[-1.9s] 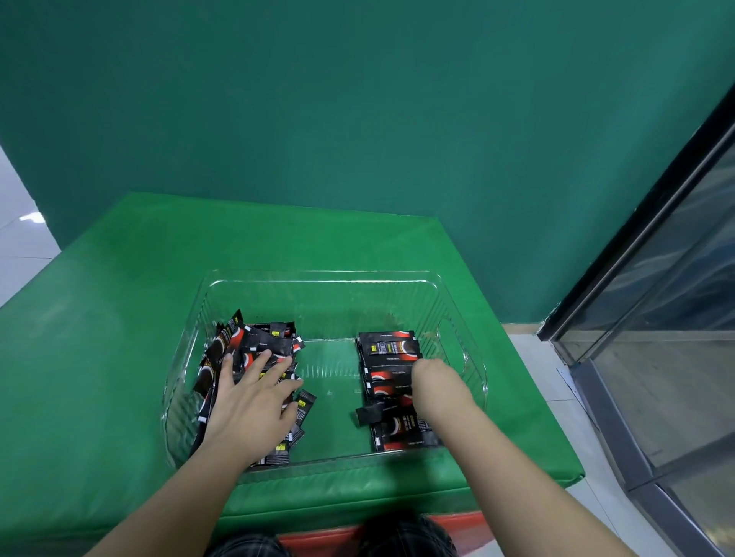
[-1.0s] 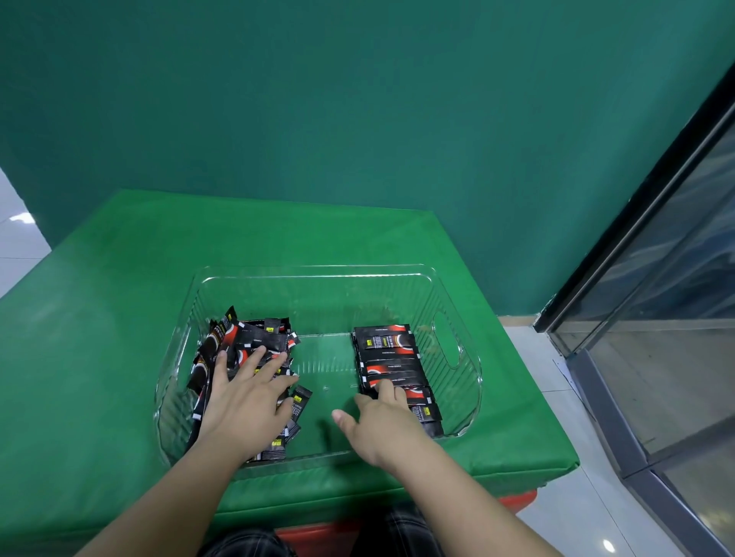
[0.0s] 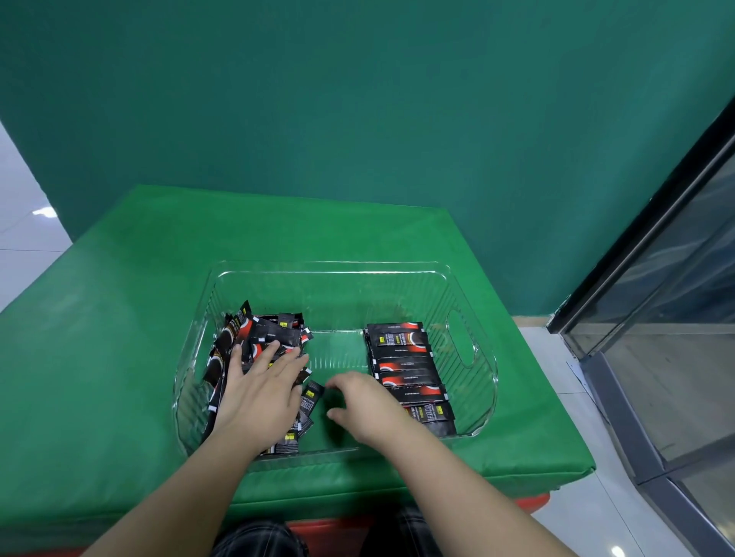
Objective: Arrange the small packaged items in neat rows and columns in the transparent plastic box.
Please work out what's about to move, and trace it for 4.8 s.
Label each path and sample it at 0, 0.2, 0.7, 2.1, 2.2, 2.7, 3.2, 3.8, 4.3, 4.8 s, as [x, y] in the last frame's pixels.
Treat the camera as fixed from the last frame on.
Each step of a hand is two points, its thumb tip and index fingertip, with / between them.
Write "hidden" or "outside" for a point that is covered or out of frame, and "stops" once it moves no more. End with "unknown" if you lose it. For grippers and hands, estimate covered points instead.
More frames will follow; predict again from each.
black and red coffee sachet: [309, 397] [309, 395] [309, 405] [402, 412] [392, 414] [384, 416] [401, 418] stops
black and red coffee sachet: hidden hidden hidden hidden hidden hidden [297, 423] [296, 421] [296, 418] [347, 404]
left hand: [302, 374]/[308, 340] [303, 381]/[298, 331] [303, 381]/[295, 330] [302, 378]/[297, 330] [302, 379]/[297, 331] [302, 380]/[297, 331] [289, 370]/[293, 332] [280, 380]/[292, 329] stops
right hand: [328, 410]/[327, 380] [320, 397]/[320, 370] [327, 401]/[318, 388] [420, 388]/[403, 371] [407, 401]/[373, 380] [415, 413]/[359, 407] [327, 427]/[329, 422] [284, 424]/[301, 410] [298, 405]/[297, 410] [346, 397]/[344, 391]

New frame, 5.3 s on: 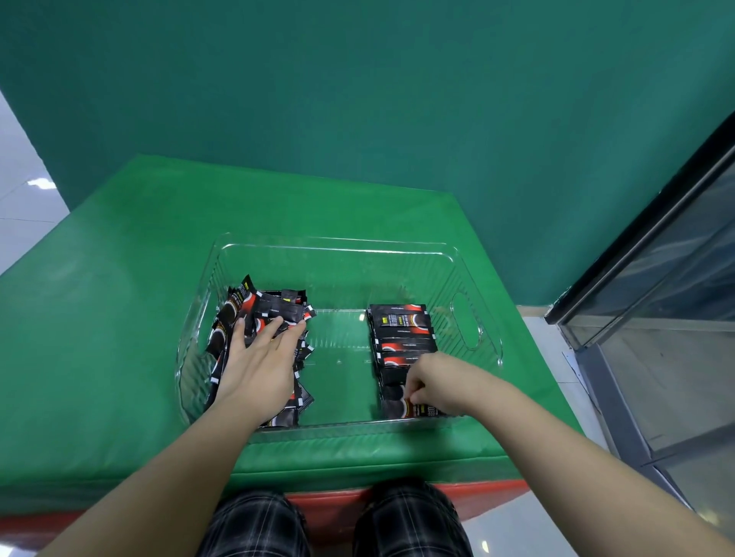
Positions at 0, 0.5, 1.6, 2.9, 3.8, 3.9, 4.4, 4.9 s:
black and red coffee sachet: hidden hidden hidden [306, 353] [331, 345] [336, 345] [383, 307] [394, 307]
left hand: [279, 350]/[295, 307] [278, 350]/[294, 307] [284, 353]/[296, 305] [287, 351]/[302, 309] [314, 357]/[315, 328] stops
right hand: [412, 395]/[406, 396] [421, 394]/[417, 397] [330, 382]/[331, 363] [312, 350]/[305, 355] [322, 340]/[323, 343] [330, 328]/[326, 339] [386, 309]/[380, 299] [422, 309]/[419, 292]

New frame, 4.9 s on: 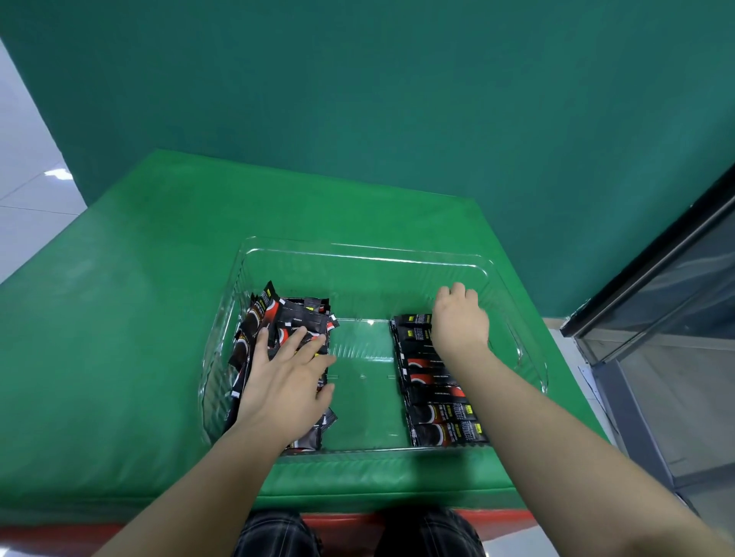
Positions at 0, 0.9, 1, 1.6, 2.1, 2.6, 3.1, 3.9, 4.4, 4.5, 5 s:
black and red coffee sachet: [420, 320] [404, 322] [406, 323] [413, 323] [410, 322] [408, 322] [395, 322] [395, 320] [395, 322] [388, 324] [417, 323]
left hand: [337, 371]/[337, 340] [334, 370]/[336, 340] [334, 371]/[336, 340] [335, 372]/[336, 341] [334, 371]/[336, 341] [334, 371]/[336, 341] [334, 370]/[336, 342] [333, 371]/[336, 343] [332, 371]/[332, 330] [329, 370]/[324, 322] [314, 373]/[305, 308]
right hand: [451, 324]/[447, 305] [427, 328]/[429, 322] [430, 333]/[435, 331] [415, 341]/[433, 327] [446, 327]/[433, 318] [447, 317]/[433, 310] [388, 322]/[416, 313] [397, 319]/[416, 321] [388, 322]/[414, 309] [382, 328]/[394, 312] [329, 365]/[324, 366]

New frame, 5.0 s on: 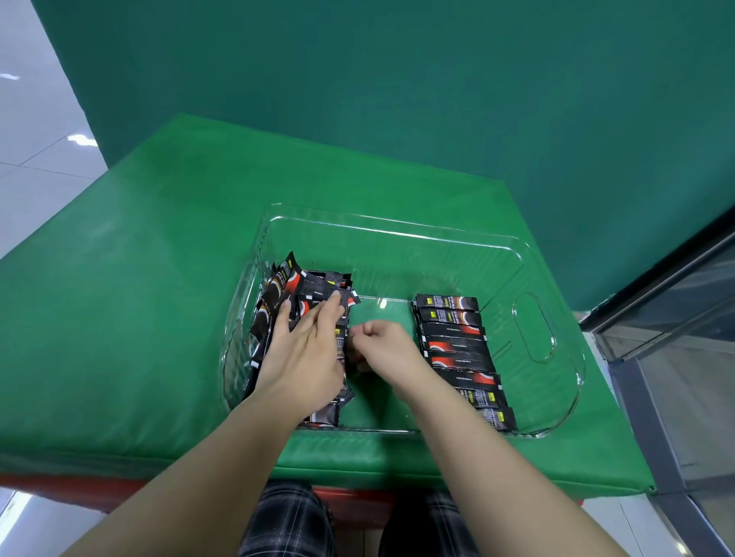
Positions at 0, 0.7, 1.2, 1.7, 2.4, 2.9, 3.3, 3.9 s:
black and red coffee sachet: [350, 348] [456, 307] [449, 314] [450, 320] [471, 325] stops
black and red coffee sachet: hidden hidden hidden hidden [341, 394] [339, 394] [344, 383] [381, 377]
left hand: [335, 349]/[329, 281] [334, 346]/[338, 287] [337, 345]/[339, 287] [336, 346]/[340, 288] [326, 349]/[341, 286] [323, 352]/[344, 283] [332, 345]/[349, 287] [340, 345]/[358, 342]
right hand: [350, 342]/[345, 342] [464, 301]/[457, 300] [447, 323]/[451, 309] [465, 328]/[448, 314] [360, 377]/[363, 367] [327, 396]/[349, 391] [356, 369]/[364, 374] [408, 361]/[407, 367]

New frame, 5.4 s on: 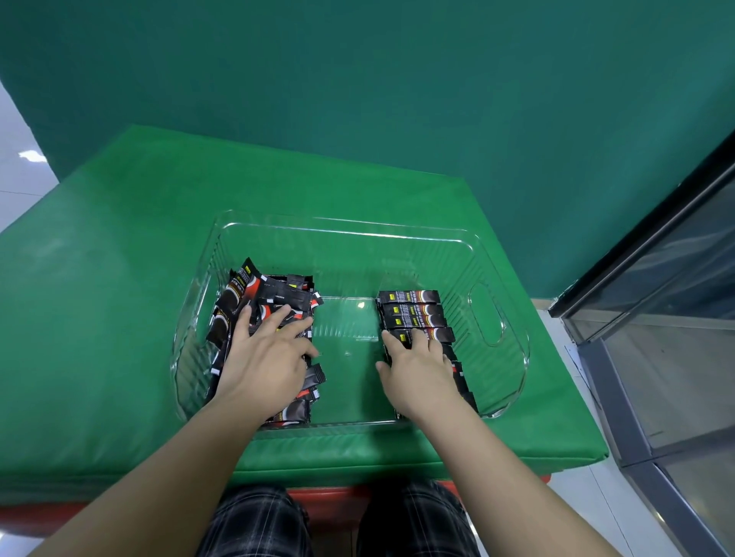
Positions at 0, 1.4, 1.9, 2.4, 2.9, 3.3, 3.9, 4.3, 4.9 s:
black and red coffee sachet: [311, 377] [344, 356] [407, 338] [410, 332] [410, 349] [408, 351] [404, 352] [403, 352] [419, 358]
left hand: [304, 347]/[322, 342] [289, 342]/[306, 297] [288, 342]/[305, 298] [287, 341]/[305, 298] [288, 340]/[306, 297] [289, 340]/[306, 297] [287, 341]/[306, 298] stops
right hand: [380, 357]/[387, 325] [370, 348]/[370, 348] [430, 330]/[432, 308] [408, 313]/[394, 316] [415, 347]/[408, 325] [416, 333]/[404, 327] [427, 352]/[405, 339] [418, 350]/[409, 335] [343, 382]/[343, 370]

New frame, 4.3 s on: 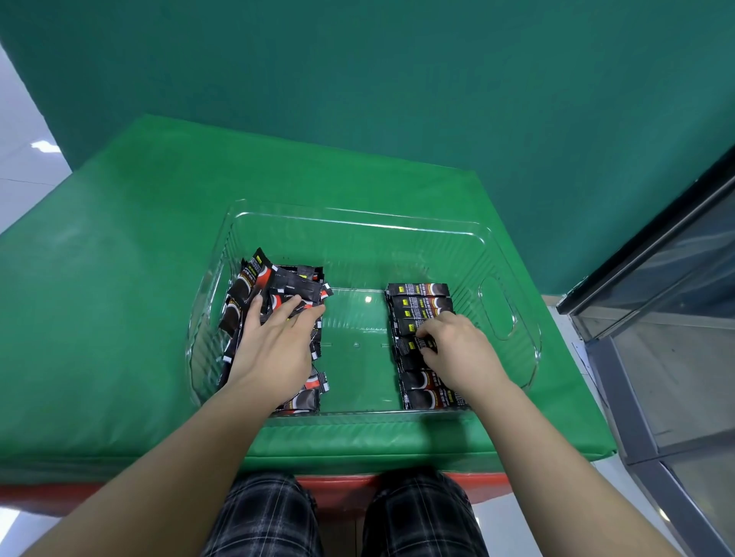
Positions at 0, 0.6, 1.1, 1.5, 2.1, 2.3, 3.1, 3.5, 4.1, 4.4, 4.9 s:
black and red coffee sachet: [415, 343] [433, 348] stops
black and red coffee sachet: [312, 382] [312, 382] [311, 384] [325, 369] [434, 354] [423, 364] [416, 362] [438, 365] stops
black and red coffee sachet: hidden [300, 401] [300, 401] [300, 401] [300, 401] [300, 401] [300, 401] [300, 401] [294, 402] [319, 384] [424, 375]
right hand: [427, 342]/[418, 327] [352, 373]/[352, 360] [313, 387]/[322, 372] [343, 351]/[337, 354] [456, 338]/[461, 325] [453, 358]/[458, 335] [398, 349]/[438, 332] [329, 388]/[338, 377] [301, 403]/[313, 396] [334, 374]/[330, 371] [462, 354]/[449, 351]

